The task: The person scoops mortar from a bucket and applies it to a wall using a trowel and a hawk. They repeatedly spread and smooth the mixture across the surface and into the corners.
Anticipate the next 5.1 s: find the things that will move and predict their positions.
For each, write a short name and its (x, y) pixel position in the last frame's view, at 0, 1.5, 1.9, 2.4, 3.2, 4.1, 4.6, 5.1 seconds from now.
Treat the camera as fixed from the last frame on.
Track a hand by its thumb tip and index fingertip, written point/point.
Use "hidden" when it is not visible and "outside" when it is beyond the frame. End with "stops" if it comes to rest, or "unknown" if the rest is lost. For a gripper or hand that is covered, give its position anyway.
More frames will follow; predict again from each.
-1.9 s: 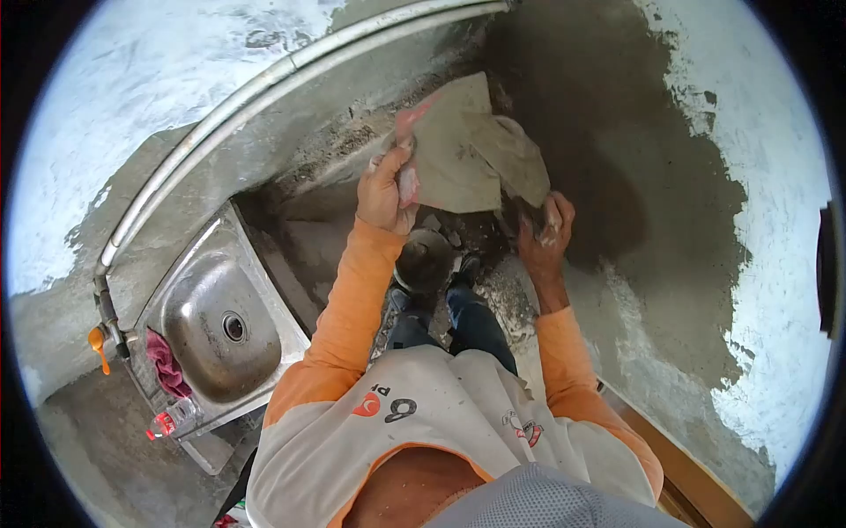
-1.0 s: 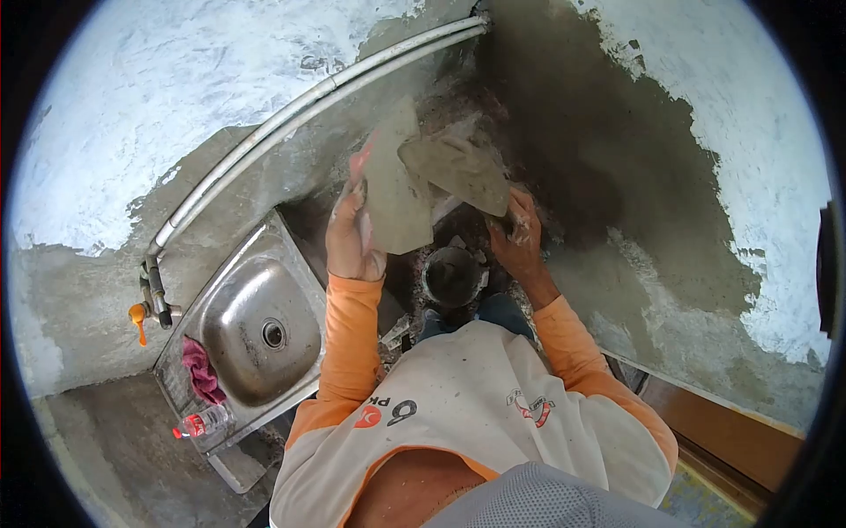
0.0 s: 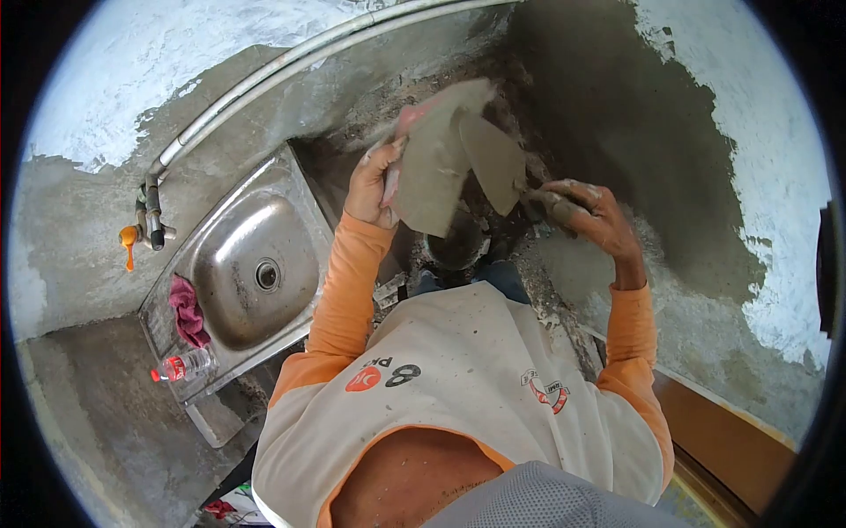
pointed masonry trowel: (500, 169) (548, 82) (529, 81) (525, 73) (531, 55) (542, 37) (518, 50) (568, 55)
mortar-covered red plastic spreader: (431, 158) (395, 184) (394, 194) (397, 191) (404, 198) (401, 201) (402, 195) (411, 200)
left hand: (400, 147)/(422, 124) (362, 187)/(367, 173) (363, 198)/(369, 184) (365, 197)/(370, 183) (373, 202)/(377, 189) (369, 209)/(375, 194) (372, 201)/(377, 187) (379, 206)/(385, 191)
right hand: (558, 212)/(543, 191) (537, 105)/(548, 101) (530, 107)/(543, 99) (527, 103)/(540, 96) (531, 85)/(543, 80) (540, 64)/(553, 62) (515, 80)/(529, 74) (553, 87)/(568, 83)

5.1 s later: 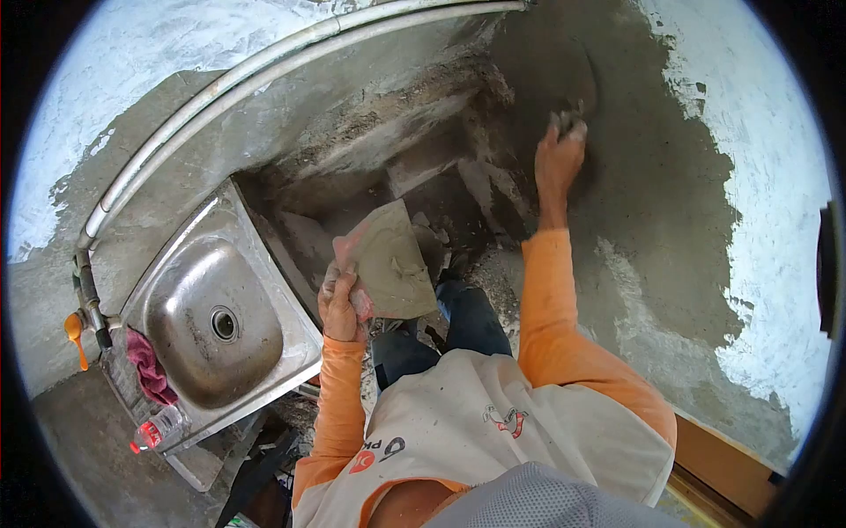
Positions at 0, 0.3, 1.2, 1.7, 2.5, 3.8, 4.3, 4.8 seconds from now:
pointed masonry trowel: (575, 87) (530, 125) (586, 184) (531, 146) (515, 129) (510, 96) (526, 121) (529, 99)
mortar-covered red plastic spreader: (383, 263) (385, 259) (452, 166) (480, 120) (481, 108) (481, 104) (486, 111) (482, 119)
left hand: (348, 274)/(352, 250) (350, 267)/(354, 246) (429, 175)/(420, 161) (476, 130)/(466, 130) (473, 114)/(462, 110) (475, 112)/(464, 107) (472, 118)/(465, 113) (466, 126)/(457, 121)
right hand: (553, 124)/(569, 118) (528, 163)/(543, 155) (570, 231)/(578, 222) (534, 197)/(547, 176) (516, 167)/(528, 153) (515, 121)/(523, 120) (537, 150)/(541, 143) (545, 143)/(550, 129)

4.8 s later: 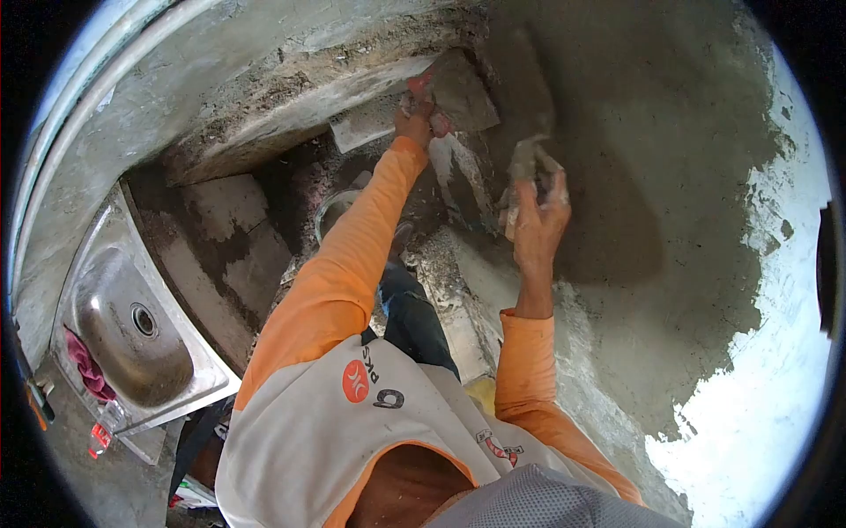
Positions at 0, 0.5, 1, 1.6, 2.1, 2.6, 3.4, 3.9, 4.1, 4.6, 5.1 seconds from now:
pointed masonry trowel: (526, 100) (469, 125) (507, 92) (501, 79) (487, 72) (609, 55) (584, 33) (491, 111) (476, 113) (607, 110) (486, 107)
mortar-covered red plastic spreader: (453, 94) (463, 89) (463, 89) (460, 88) (457, 86) (460, 90) (463, 90) (434, 121) (419, 132) (422, 140) (403, 154)
left hand: (429, 102)/(419, 89) (436, 87)/(432, 79) (436, 87)/(435, 82) (437, 87)/(436, 81) (436, 83)/(436, 81) (436, 87)/(435, 81) (435, 85)/(435, 80) (402, 124)/(403, 114) (391, 135)/(392, 123) (393, 142)/(395, 133) (376, 157)/(378, 146)
right hand: (530, 176)/(544, 152) (469, 175)/(483, 158) (500, 143)/(508, 138) (497, 125)/(504, 121) (479, 128)/(487, 116) (567, 131)/(575, 114) (562, 102)/(570, 90) (492, 168)/(502, 151) (482, 158)/(494, 145) (563, 186)/(581, 170) (480, 152)/(500, 151)

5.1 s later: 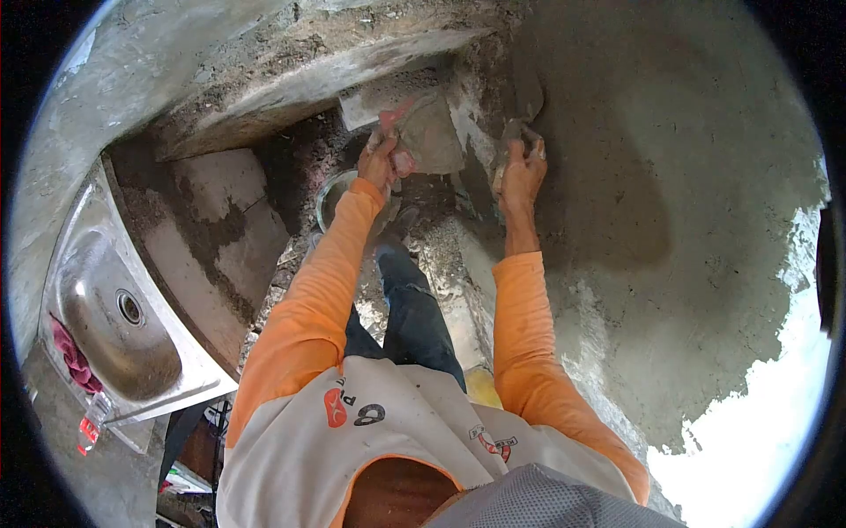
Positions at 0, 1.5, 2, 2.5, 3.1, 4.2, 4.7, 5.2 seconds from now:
pointed masonry trowel: (521, 92) (601, 78) (610, 41) (545, 38) (590, 32) (504, 196) (553, 248) (511, 273)
mortar-covered red plastic spreader: (423, 135) (419, 146) (420, 150) (421, 151) (424, 152) (428, 122) (475, 185) (448, 217)
left hand: (393, 136)/(395, 125) (390, 147)/(393, 130) (386, 151)/(390, 136) (386, 150)/(391, 133) (386, 154)/(389, 136) (397, 166)/(382, 114) (418, 272)/(429, 199) (384, 303)/(393, 224)
right hand: (513, 141)/(530, 142) (576, 157)/(585, 146) (603, 124)/(607, 113) (544, 95)/(560, 82) (574, 105)/(577, 95) (511, 280)/(523, 253) (536, 340)/(507, 318) (514, 340)/(489, 327)

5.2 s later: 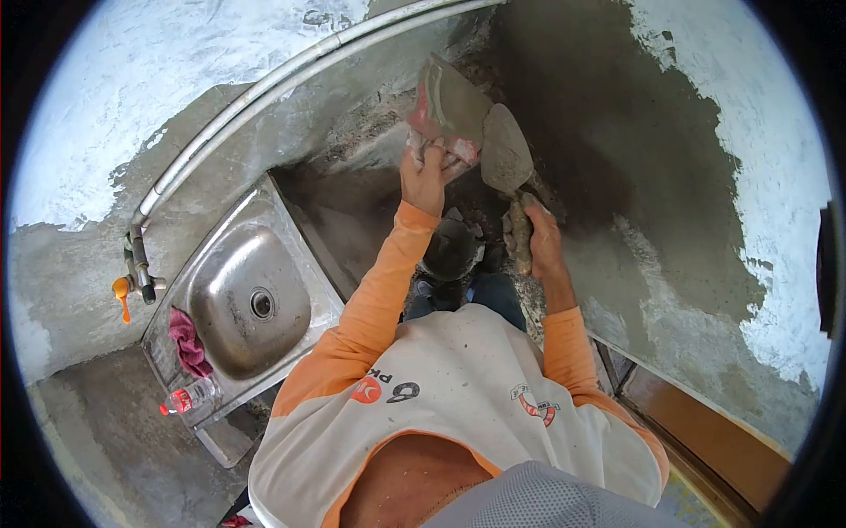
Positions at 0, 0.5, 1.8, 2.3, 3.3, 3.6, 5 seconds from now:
pointed masonry trowel: (506, 157) (493, 148) (496, 221) (506, 116) (500, 89) (481, 159) (453, 238)
mortar-covered red plastic spreader: (448, 111) (458, 112) (414, 137) (416, 160) (366, 114) (397, 153) (444, 177)
left hand: (439, 143)/(437, 124) (456, 153)/(455, 143) (369, 151)/(370, 124) (359, 165)/(363, 125) (308, 145)/(310, 110) (343, 129)/(361, 96) (411, 206)/(422, 195)
right hand: (532, 200)/(516, 200) (510, 201)/(491, 209) (575, 245)/(563, 210) (604, 158)/(589, 115) (609, 132)/(598, 93) (556, 182)/(529, 176) (456, 234)/(452, 213)

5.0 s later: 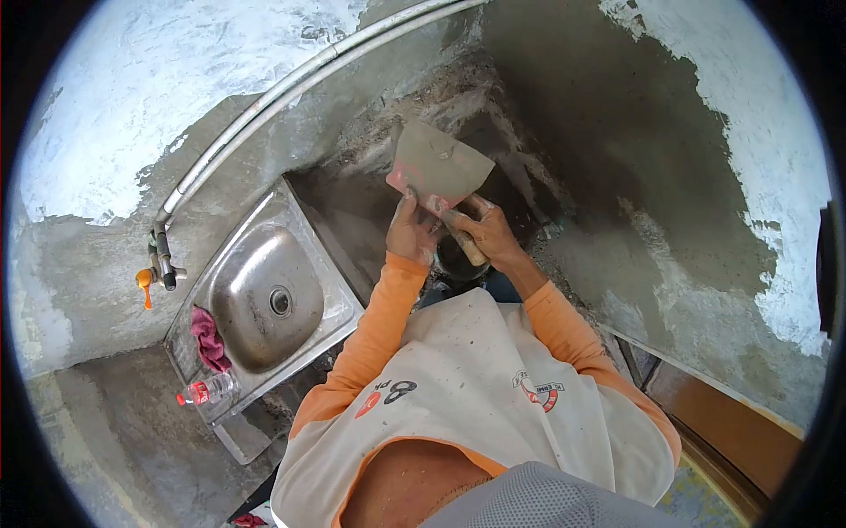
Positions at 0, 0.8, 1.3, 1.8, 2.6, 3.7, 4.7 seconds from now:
pointed masonry trowel: (449, 222) (421, 170) (390, 210) (383, 215) (394, 207) (400, 204) (400, 212)
mortar-covered red plastic spreader: (439, 166) (462, 95) (480, 34) (461, 29) (472, 31) (457, 43) (461, 41)
left hand: (409, 194)/(421, 185) (403, 186)/(417, 175) (375, 231)/(391, 221) (368, 236)/(384, 228) (384, 225)/(397, 221) stops
right hand: (451, 217)/(448, 199) (483, 110)/(484, 104) (471, 61)/(482, 52) (452, 35)/(466, 32) (462, 40)/(469, 50) (449, 66)/(459, 63) (449, 58)/(462, 54)

